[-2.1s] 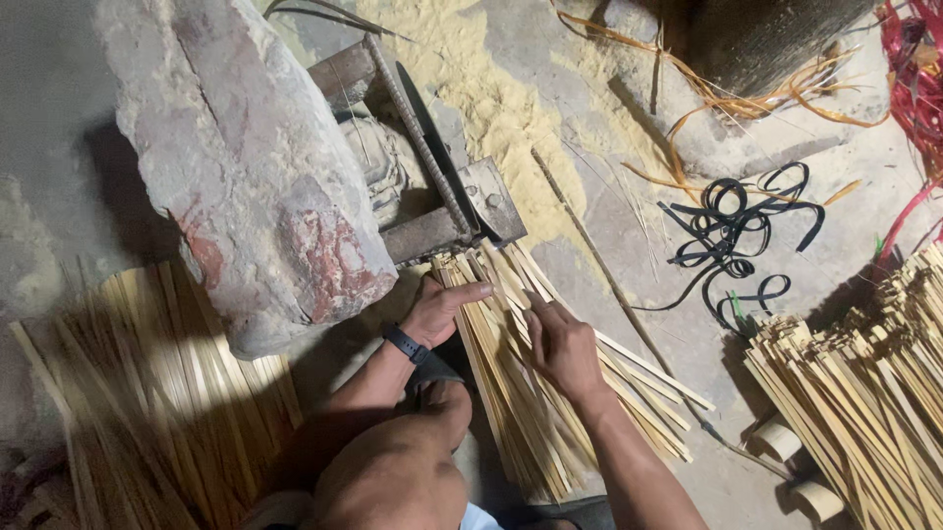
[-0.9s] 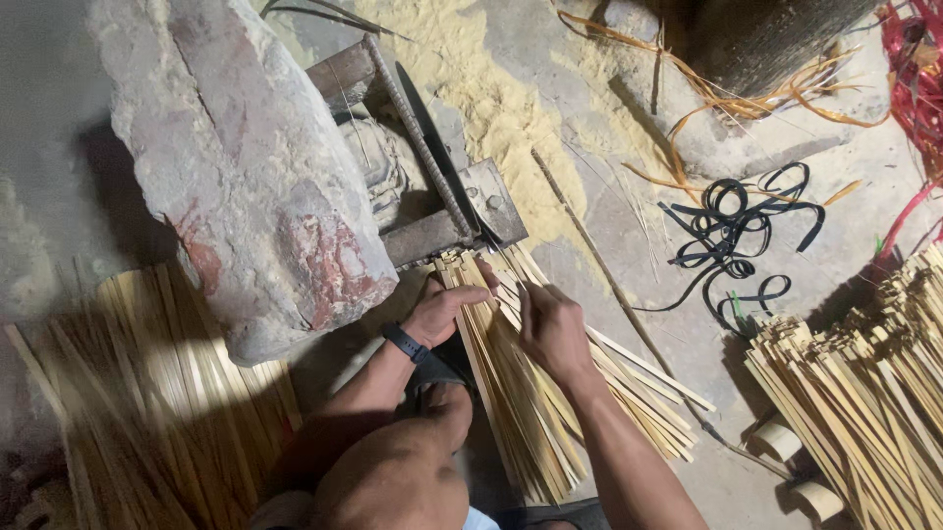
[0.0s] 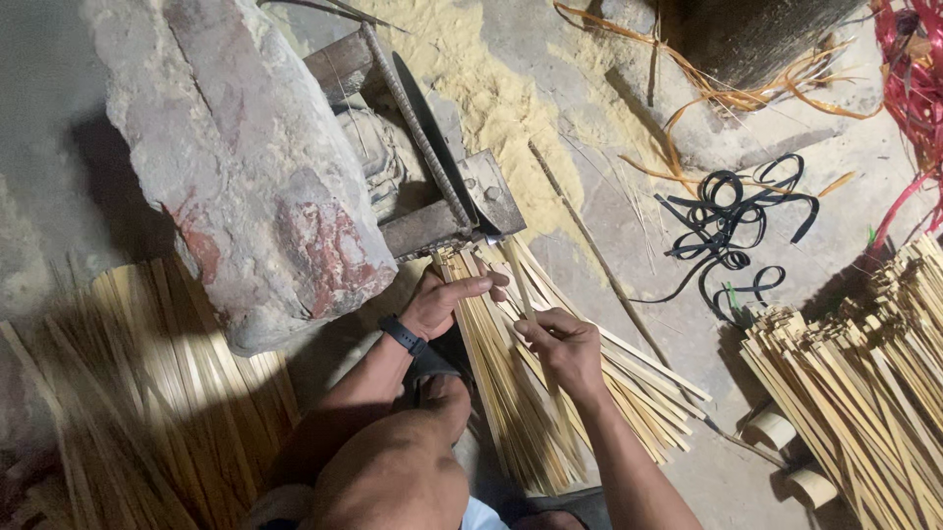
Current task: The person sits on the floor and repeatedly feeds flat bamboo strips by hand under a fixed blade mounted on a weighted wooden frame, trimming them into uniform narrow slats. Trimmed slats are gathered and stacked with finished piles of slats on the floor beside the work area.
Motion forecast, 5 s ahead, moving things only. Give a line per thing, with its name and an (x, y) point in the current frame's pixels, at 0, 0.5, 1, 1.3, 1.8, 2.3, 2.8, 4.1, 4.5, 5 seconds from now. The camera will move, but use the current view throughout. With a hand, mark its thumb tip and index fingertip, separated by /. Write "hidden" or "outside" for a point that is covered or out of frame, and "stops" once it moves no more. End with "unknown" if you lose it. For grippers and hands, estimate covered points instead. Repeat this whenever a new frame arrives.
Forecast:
bundle of flat bamboo strips: (501, 365) (498, 365) (497, 365) (504, 369) (498, 367) (487, 378) (473, 390) (626, 498) (548, 353) (528, 369)
loose bunch of bamboo slats: (619, 368) (619, 368) (619, 368) (619, 368) (619, 368) (573, 364) (595, 409) outside hidden hidden
left hand: (484, 285)/(489, 272) (487, 279)/(491, 269) (483, 271)/(488, 269) (497, 275)/(501, 271) (480, 278)/(485, 272) (454, 305)/(459, 289) (436, 305)/(443, 291) (675, 522)/(667, 404) (514, 321)/(521, 279) (499, 300)/(506, 286)
right hand: (520, 326)/(519, 323) (527, 315)/(519, 306) (493, 262)/(497, 261) (533, 320)/(535, 298) (505, 280)/(506, 264) (546, 390)/(569, 324) (564, 385)/(574, 368) outside (590, 450)/(598, 422) (528, 344)/(530, 333)

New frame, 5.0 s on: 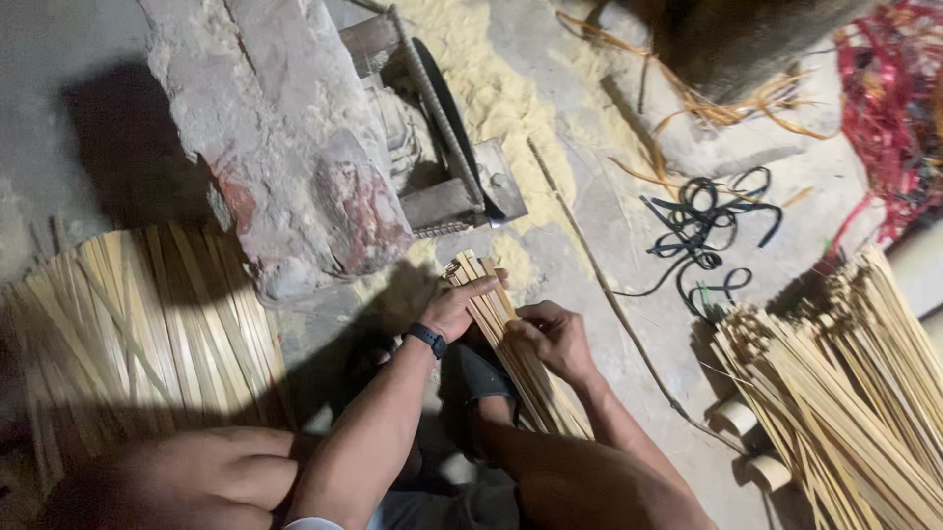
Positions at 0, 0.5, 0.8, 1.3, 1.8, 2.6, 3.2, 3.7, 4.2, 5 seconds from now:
single thin bamboo strip: hidden (539, 279) (521, 254) (539, 295) hidden hidden hidden hidden hidden hidden
left hand: (493, 280)/(499, 268) (478, 254)/(478, 247) (479, 263)/(473, 246) (492, 262)/(501, 253) (493, 266)/(489, 257) (486, 253)/(489, 248) (495, 257)/(494, 243) (498, 264)/(497, 252) (490, 257)/(437, 252) (489, 255)/(487, 241)
right hand: (517, 323)/(518, 314) (527, 270)/(534, 270) (502, 236)/(504, 233) (527, 277)/(523, 266) (526, 273)/(526, 256) (500, 235)/(502, 245) (515, 260)/(513, 248) (522, 303)/(519, 298) (519, 260)/(510, 254) (529, 281)/(527, 270)

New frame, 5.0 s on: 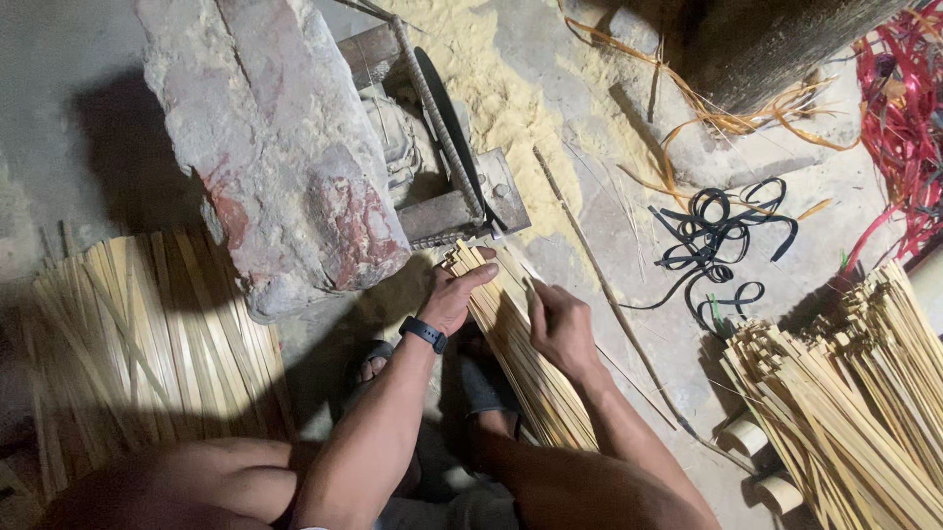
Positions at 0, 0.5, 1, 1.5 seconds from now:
right hand: (534, 297)/(531, 285) (530, 295)/(536, 275) (511, 261)/(505, 248) (529, 288)/(528, 275)

